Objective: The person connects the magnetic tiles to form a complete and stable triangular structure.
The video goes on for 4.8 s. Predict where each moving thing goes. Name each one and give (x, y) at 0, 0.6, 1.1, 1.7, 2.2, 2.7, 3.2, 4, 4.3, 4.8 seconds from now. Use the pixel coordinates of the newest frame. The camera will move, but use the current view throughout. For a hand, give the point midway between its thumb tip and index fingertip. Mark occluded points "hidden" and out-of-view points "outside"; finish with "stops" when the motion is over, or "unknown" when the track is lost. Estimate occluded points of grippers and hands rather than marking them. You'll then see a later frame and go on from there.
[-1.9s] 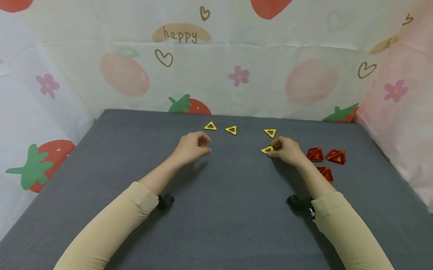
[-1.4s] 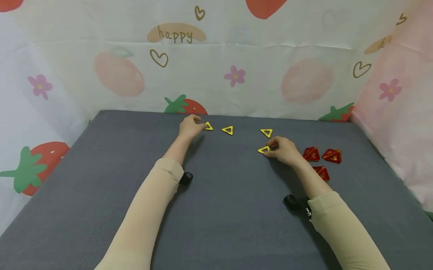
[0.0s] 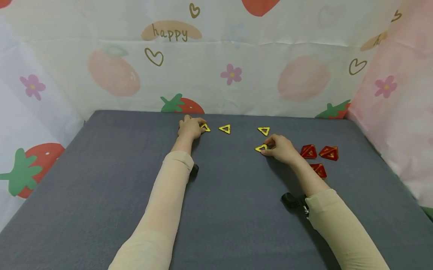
yellow and red triangular magnetic tile: (262, 149) (262, 149) (262, 149) (263, 148) (245, 156) (226, 168) (218, 180) (217, 184) stops
right hand: (258, 146) (257, 146) (257, 146) (259, 146) (246, 151) (226, 162) (219, 173) (214, 179) stops

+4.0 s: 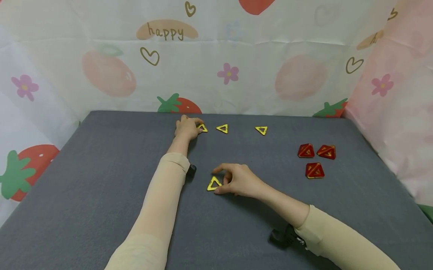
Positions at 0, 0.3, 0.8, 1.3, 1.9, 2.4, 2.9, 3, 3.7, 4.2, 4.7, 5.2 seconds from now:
yellow and red triangular magnetic tile: (202, 128) (202, 129) (200, 131) (204, 136) (205, 160) (204, 176) (207, 179) (208, 179) stops
left hand: (202, 126) (201, 126) (198, 127) (204, 133) (204, 156) (203, 172) (206, 176) (206, 176) (207, 182) stops
right hand: (212, 179) (211, 180) (211, 180) (211, 181) (211, 181) (211, 181) (211, 181) (211, 181) (211, 180) (212, 180) (214, 178) (225, 144)

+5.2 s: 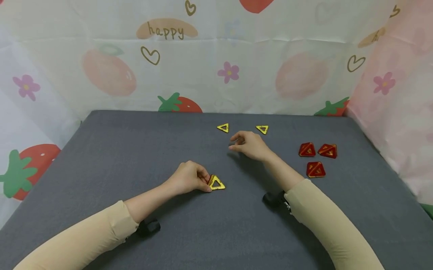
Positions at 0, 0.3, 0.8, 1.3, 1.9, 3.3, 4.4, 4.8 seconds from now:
yellow and red triangular magnetic tile: (224, 128) (224, 128) (224, 127) (225, 128) (231, 129) (225, 172) (222, 179) (221, 178)
right hand: (226, 144) (225, 129) (221, 125) (222, 127) (228, 129) (223, 164) (217, 175) (216, 177)

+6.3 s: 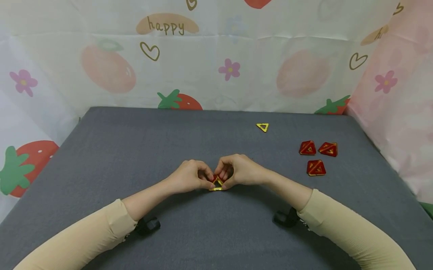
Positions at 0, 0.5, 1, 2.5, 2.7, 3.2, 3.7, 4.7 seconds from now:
yellow and red triangular magnetic tile: (263, 127) (263, 127) (263, 127) (263, 127) (263, 127) (263, 127) (263, 126) (250, 133)
right hand: (216, 180) (216, 179) (216, 179) (259, 122) (259, 124) (259, 125) (259, 126) (248, 129)

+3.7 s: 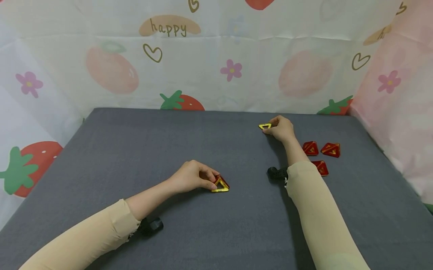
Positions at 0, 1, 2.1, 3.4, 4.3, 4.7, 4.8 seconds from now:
yellow and red triangular magnetic tile: (265, 127) (252, 133) (227, 158) (221, 186) stops
right hand: (261, 126) (250, 130) (225, 152) (217, 181) stops

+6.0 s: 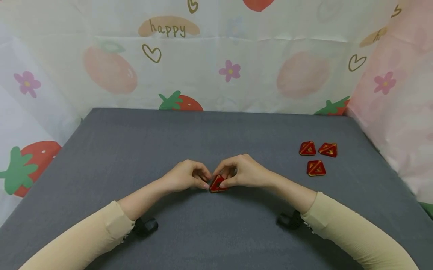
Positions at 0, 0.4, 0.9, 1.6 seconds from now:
yellow and red triangular magnetic tile: (219, 187) (244, 162) (305, 149) hidden
yellow and red triangular magnetic tile: (214, 183) (239, 157) (301, 144) hidden
yellow and red triangular magnetic tile: (221, 181) (247, 156) (308, 143) hidden
yellow and red triangular magnetic tile: (219, 185) (245, 160) (307, 148) hidden
left hand: (208, 180) (200, 182) (200, 183) unknown
right hand: (215, 178) (240, 155) (298, 142) unknown

